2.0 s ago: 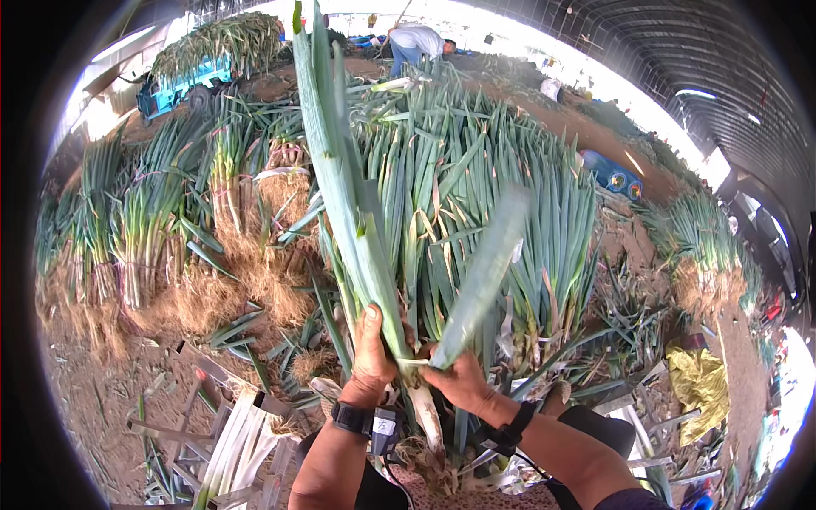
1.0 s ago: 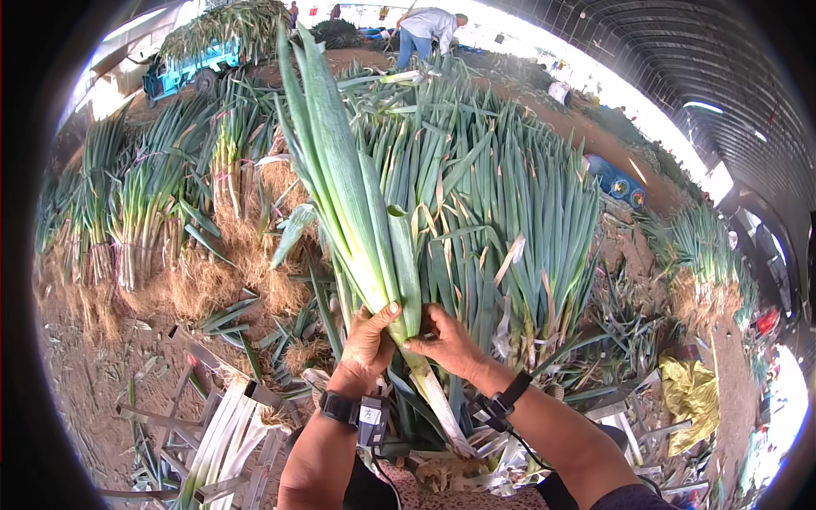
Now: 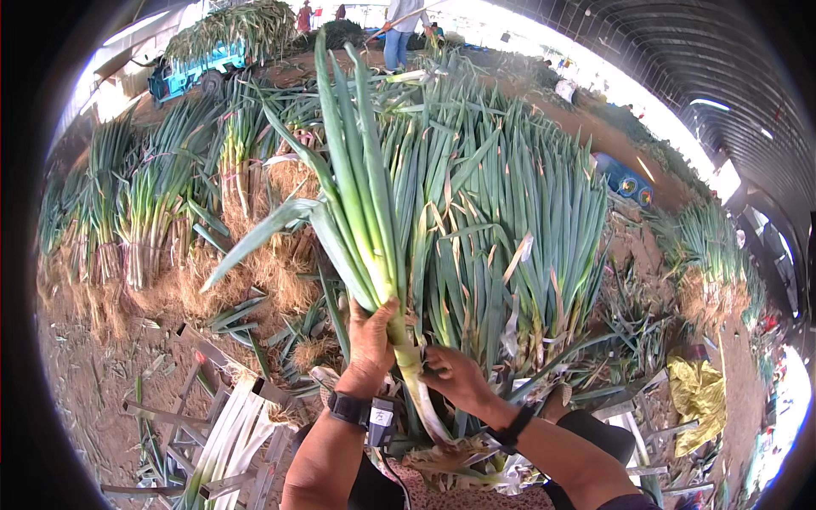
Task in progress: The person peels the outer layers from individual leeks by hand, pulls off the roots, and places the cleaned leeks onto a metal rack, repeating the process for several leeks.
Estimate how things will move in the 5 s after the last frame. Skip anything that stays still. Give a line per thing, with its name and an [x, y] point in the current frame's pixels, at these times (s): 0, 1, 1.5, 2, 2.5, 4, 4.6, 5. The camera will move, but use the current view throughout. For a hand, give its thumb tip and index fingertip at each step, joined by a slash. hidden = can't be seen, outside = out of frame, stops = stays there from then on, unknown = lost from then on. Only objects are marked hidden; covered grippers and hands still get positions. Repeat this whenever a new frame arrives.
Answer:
thick leek with green leaves: [380, 280] [335, 300] [333, 288] [345, 286] [322, 289] [387, 280] [381, 291] [334, 279]
left hand: [392, 301]/[374, 285] [341, 290]/[337, 289] [322, 287]/[340, 283] [342, 285]/[352, 282] [323, 277]/[320, 282] [385, 301]/[399, 287] [380, 299]/[411, 301] [310, 280]/[355, 287]
right hand: [424, 380]/[432, 369] [486, 479]/[494, 471] [452, 418]/[462, 388] [433, 405]/[444, 391] [465, 477]/[467, 470] [429, 321]/[431, 317] [417, 334]/[418, 328] [491, 432]/[494, 432]

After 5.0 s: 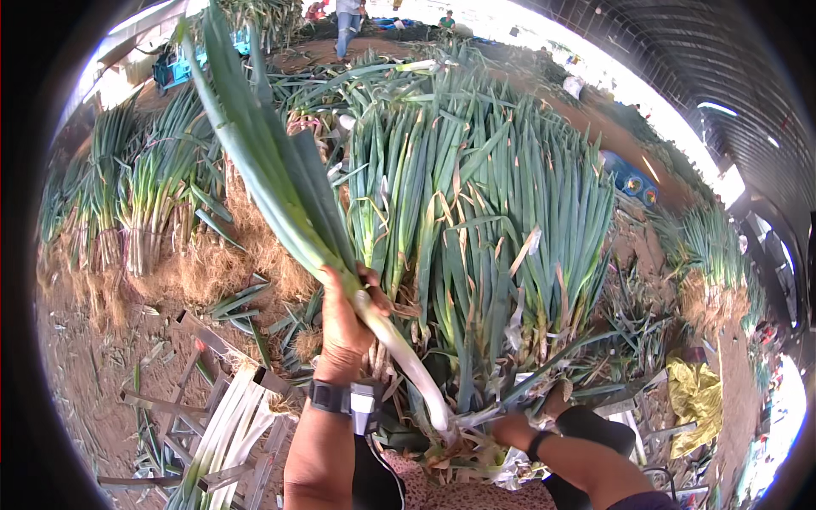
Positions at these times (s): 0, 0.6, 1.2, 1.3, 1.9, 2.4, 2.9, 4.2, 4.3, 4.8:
thick leek with green leaves: [338, 270] [365, 282] [354, 279] [364, 281] [370, 284] [322, 277] [342, 272] [314, 313] [312, 318] [136, 394]
left hand: [315, 271]/[359, 278] [376, 285]/[394, 285] [363, 272]/[380, 284] [373, 275]/[386, 286] [388, 284]/[399, 292] [329, 261]/[333, 272] [343, 267]/[345, 265] [293, 278]/[302, 288] [288, 277]/[296, 288] [97, 358]/[111, 373]
right hand: [490, 427]/[493, 427] [404, 320]/[401, 301] [460, 314]/[450, 305] [437, 329]/[431, 311] [437, 338]/[440, 337] [487, 436]/[486, 430] [439, 373]/[449, 365] [481, 473]/[482, 466] [487, 476]/[488, 468] [516, 444]/[517, 439]

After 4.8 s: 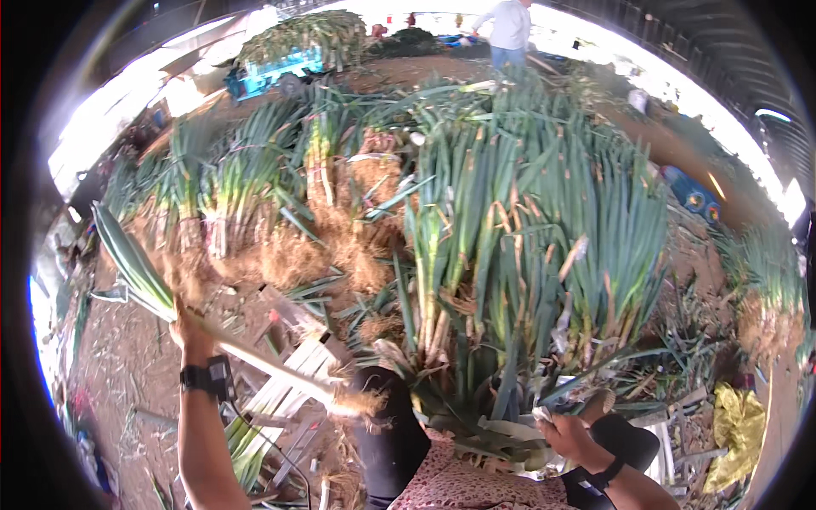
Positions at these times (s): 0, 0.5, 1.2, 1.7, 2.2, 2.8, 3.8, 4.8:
thick leek with green leaves: [210, 331] [205, 502] hidden hidden hidden hidden hidden hidden
slender leek with green leaves: hidden hidden hidden [588, 309] [530, 299] [487, 274] [470, 268] [453, 259]
left hand: [180, 297]/[190, 311] [181, 498]/[189, 502] [175, 452]/[159, 441] [473, 284]/[473, 289] [497, 297]/[498, 295] [494, 283]/[494, 281] [476, 270]/[487, 274] [461, 262]/[469, 265]
right hand: [541, 429]/[544, 426] [506, 435]/[506, 429] [510, 404]/[514, 390] [591, 362]/[593, 358] [532, 346]/[535, 346] [504, 351]/[512, 346] [489, 373]/[500, 354] [505, 391]/[505, 382]

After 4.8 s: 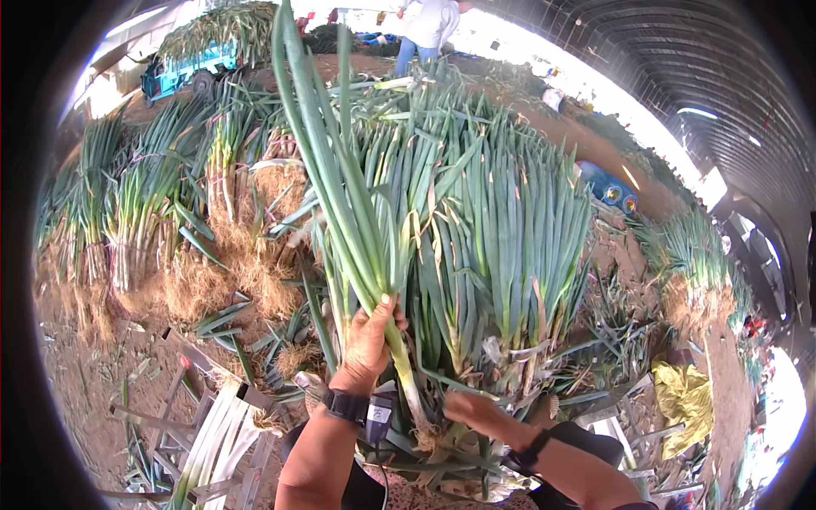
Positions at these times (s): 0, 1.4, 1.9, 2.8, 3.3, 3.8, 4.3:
slender leek with green leaves: [377, 291] [366, 302] [316, 310] [305, 353] [286, 369] [183, 414] hidden
left hand: [388, 295]/[397, 295] [381, 293]/[378, 294] [315, 283]/[304, 279] [301, 327]/[291, 330] [261, 329]/[262, 337] [134, 385]/[149, 394] unknown
right hand: [453, 421]/[449, 409] [447, 475]/[439, 467] [477, 484]/[481, 481] [427, 466]/[437, 456] [508, 489]/[499, 468] [452, 472]/[443, 462] [467, 443]/[469, 441]

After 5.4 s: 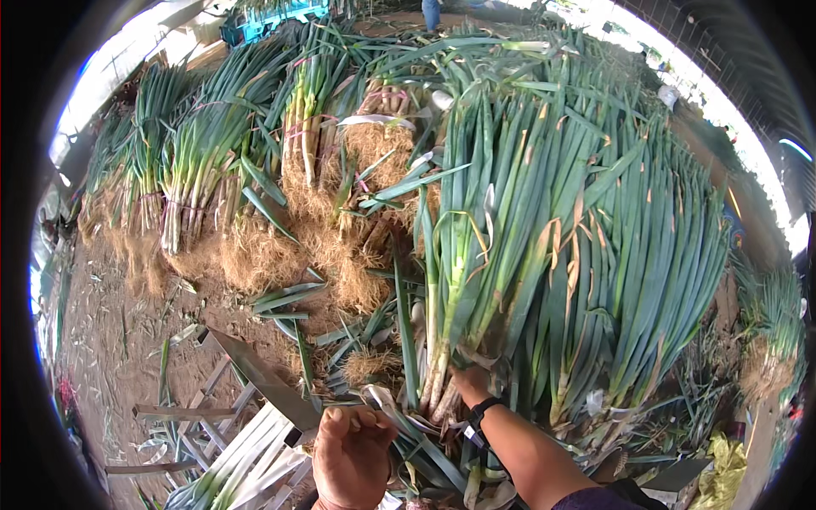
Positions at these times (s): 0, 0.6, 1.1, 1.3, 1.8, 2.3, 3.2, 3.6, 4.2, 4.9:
leek with fanned green leaves: [491, 300] [580, 376] [528, 388] [482, 366] [582, 367] [566, 399] [462, 379] [465, 362] [518, 400] [522, 419]
left hand: [335, 413]/[354, 424] [501, 415]/[505, 405] [534, 420]/[538, 407] [500, 394]/[495, 377] [487, 414]/[470, 346] [556, 429]/[564, 402] [487, 387]/[468, 360] [463, 403]/[495, 376] [519, 421]/[537, 398] [548, 445]/[541, 421]
right hand: [454, 373]/[468, 374] [540, 476]/[539, 450] [521, 499]/[533, 473] outside/[526, 508] [538, 453]/[549, 431] [534, 465]/[544, 445] outside [502, 480]/[517, 454] [523, 444]/[535, 404] [523, 494]/[534, 486]

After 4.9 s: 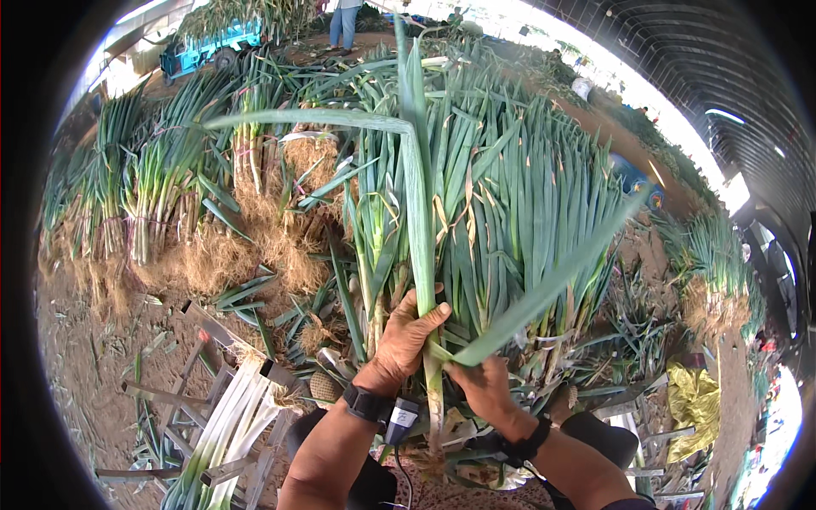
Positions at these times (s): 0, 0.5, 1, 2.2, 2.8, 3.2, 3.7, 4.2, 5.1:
leek with fanned green leaves: [425, 293] [382, 280] [357, 271] [352, 277] [338, 277] [352, 293] [302, 298] [343, 289] [323, 279]
left hand: [447, 305]/[439, 295] [390, 271]/[390, 275] [359, 263]/[358, 257] [366, 266]/[356, 259] [330, 242]/[342, 254] [351, 264]/[352, 270] [294, 258]/[293, 263] [317, 260]/[334, 265] [322, 260]/[324, 270]
right hand: [449, 365]/[456, 357] [468, 422]/[473, 421] [457, 451]/[455, 445] [471, 365]/[461, 361] [446, 418]/[428, 403] [484, 449]/[483, 445] [555, 477]/[555, 470] [459, 415]/[448, 380] [459, 389]/[465, 362]

